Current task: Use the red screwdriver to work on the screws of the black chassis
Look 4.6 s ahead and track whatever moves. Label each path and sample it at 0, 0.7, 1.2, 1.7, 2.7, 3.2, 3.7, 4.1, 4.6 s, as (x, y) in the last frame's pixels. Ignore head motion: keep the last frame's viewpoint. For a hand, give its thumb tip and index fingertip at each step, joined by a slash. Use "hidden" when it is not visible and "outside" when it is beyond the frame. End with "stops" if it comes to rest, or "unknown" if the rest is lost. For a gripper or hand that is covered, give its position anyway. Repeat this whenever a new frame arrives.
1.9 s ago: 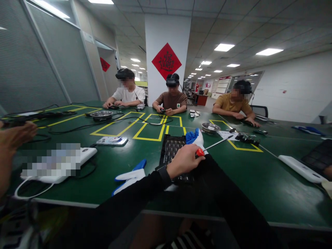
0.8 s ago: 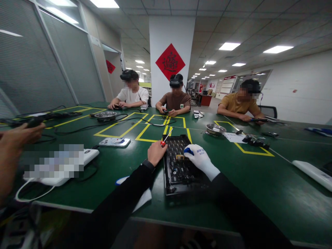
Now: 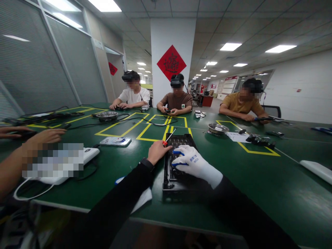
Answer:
small brownish circuit board: (175, 166) (184, 157) (182, 153) (176, 179) (176, 182) stops
right hand: (178, 166)/(174, 163) (186, 152)/(182, 148) (189, 151)/(190, 150) (185, 177)/(184, 176) stops

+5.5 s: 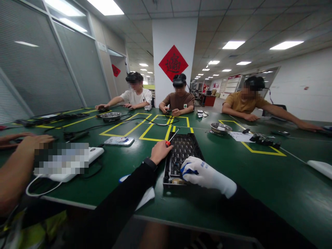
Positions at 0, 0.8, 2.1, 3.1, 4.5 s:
right hand: (186, 178)/(184, 177) (184, 182)/(184, 178) (184, 176)/(184, 177) (184, 177)/(185, 179) (183, 155)/(182, 155)

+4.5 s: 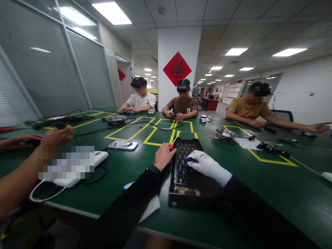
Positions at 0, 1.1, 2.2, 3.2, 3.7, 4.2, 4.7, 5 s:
red-handled screwdriver: (172, 145) (188, 154) stops
left hand: (176, 149)/(171, 150) (186, 158)/(186, 157) (185, 156)/(184, 155) (185, 157)/(189, 154) (184, 157)/(188, 156) stops
right hand: (189, 163)/(188, 162) (194, 154)/(192, 150) (191, 157)/(194, 157) (194, 153)/(193, 157) (194, 154)/(191, 157) stops

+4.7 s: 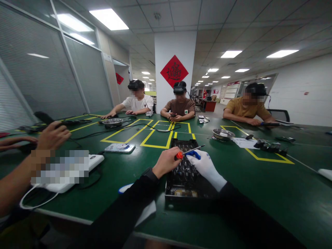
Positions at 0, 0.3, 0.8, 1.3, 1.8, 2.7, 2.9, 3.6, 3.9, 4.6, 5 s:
red-handled screwdriver: (182, 155) (182, 155) (179, 149) (177, 149) (181, 154) (170, 149) (172, 151) (172, 151) (171, 151) (179, 152) (178, 153)
left hand: (180, 158)/(183, 158) (180, 158)/(183, 158) (185, 154)/(180, 159) (184, 155)/(183, 158) (184, 158)/(180, 160) (172, 153)/(166, 153) (172, 154)/(168, 154) (172, 154)/(168, 155) (172, 154)/(168, 155) (178, 157)/(176, 156) (178, 157)/(176, 157)
right hand: (189, 156)/(187, 156) (189, 157)/(187, 157) (188, 157)/(189, 155) (187, 160)/(184, 156) (190, 154)/(188, 153) (176, 181)/(174, 183) (177, 187)/(174, 186) (175, 188)/(175, 186) (174, 189)/(174, 185) (184, 154)/(184, 154) (184, 156)/(184, 154)

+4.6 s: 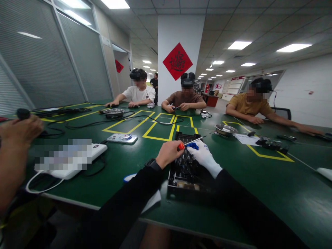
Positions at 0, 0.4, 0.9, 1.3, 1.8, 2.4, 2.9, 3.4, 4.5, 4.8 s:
red-handled screwdriver: (184, 145) (183, 146) (183, 144) (184, 146) (183, 146) (174, 141) (174, 143) (174, 143) (197, 128) (196, 132)
left hand: (183, 150)/(181, 149) (183, 150)/(181, 150) (183, 149)/(183, 148) (182, 150)/(183, 149) (182, 149)/(182, 150) (176, 146)/(172, 147) (176, 148)/(173, 148) (176, 147)/(172, 148) (195, 142)/(194, 138) (167, 134)/(163, 145)
right hand: (189, 147)/(189, 147) (189, 149)/(189, 147) (192, 146)/(191, 146) (189, 148)/(188, 146) (188, 148)/(188, 148) (182, 179)/(183, 180) (181, 181)/(183, 181) (180, 180)/(181, 178) (207, 139)/(205, 135) (207, 142)/(209, 141)

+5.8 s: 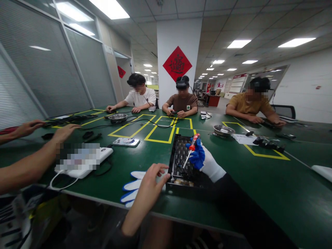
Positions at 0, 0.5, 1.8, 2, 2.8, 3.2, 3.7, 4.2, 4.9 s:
red-handled screwdriver: (191, 149) (192, 149) (186, 151) (184, 149) (188, 153) (187, 152) stops
left hand: (168, 176)/(167, 170) (179, 177)/(177, 167) (175, 174)/(177, 174) stops
right hand: (196, 141)/(191, 143) (199, 143)/(192, 139) (185, 153)/(183, 151) (187, 151)/(180, 149) (185, 152)/(183, 153) (186, 152)/(183, 151) stops

